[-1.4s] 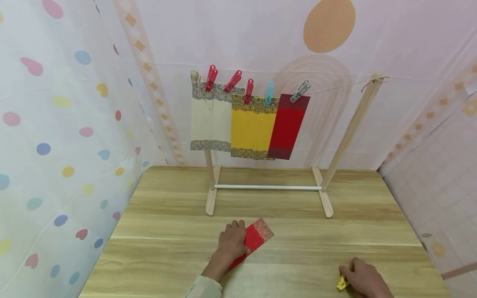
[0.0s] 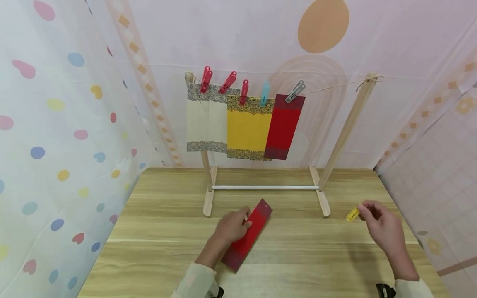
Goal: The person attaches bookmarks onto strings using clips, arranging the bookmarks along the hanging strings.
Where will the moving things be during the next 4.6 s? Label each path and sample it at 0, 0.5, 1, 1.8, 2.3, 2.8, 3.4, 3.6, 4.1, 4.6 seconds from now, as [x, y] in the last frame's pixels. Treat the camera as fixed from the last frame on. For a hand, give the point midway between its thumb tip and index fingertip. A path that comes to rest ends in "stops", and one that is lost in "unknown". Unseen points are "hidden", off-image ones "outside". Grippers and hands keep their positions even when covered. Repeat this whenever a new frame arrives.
red bookmark with patterned ends: [247, 236] [276, 196] [291, 175] [304, 153] [312, 140] [316, 136] [323, 128] [326, 127] [327, 129] [329, 125]
yellow clothespin: [353, 214] [367, 175] [368, 146] [353, 112] [344, 94] [337, 81] [336, 83] [336, 84] [336, 88] [335, 88]
left hand: [240, 221] [259, 188] [272, 167] [283, 146] [290, 136] [294, 131] [300, 123] [302, 121] [301, 122] [299, 127]
right hand: [348, 205] [362, 167] [363, 139] [349, 103] [338, 85] [330, 69] [326, 71] [326, 71] [323, 76] [321, 78]

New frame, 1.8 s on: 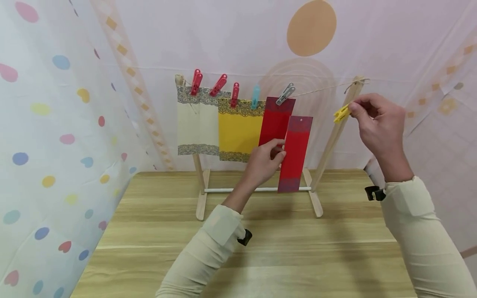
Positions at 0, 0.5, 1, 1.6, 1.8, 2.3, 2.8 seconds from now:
red bookmark with patterned ends: [295, 154] [303, 141] [307, 137] [314, 129] [316, 129] [317, 131] [319, 127]
yellow clothespin: [342, 113] [332, 96] [326, 83] [325, 85] [325, 86] [325, 90] [324, 90]
left hand: [275, 148] [281, 138] [285, 132] [291, 125] [293, 123] [292, 124] [290, 129]
right hand: [338, 105] [327, 87] [319, 71] [316, 73] [315, 73] [312, 78] [311, 80]

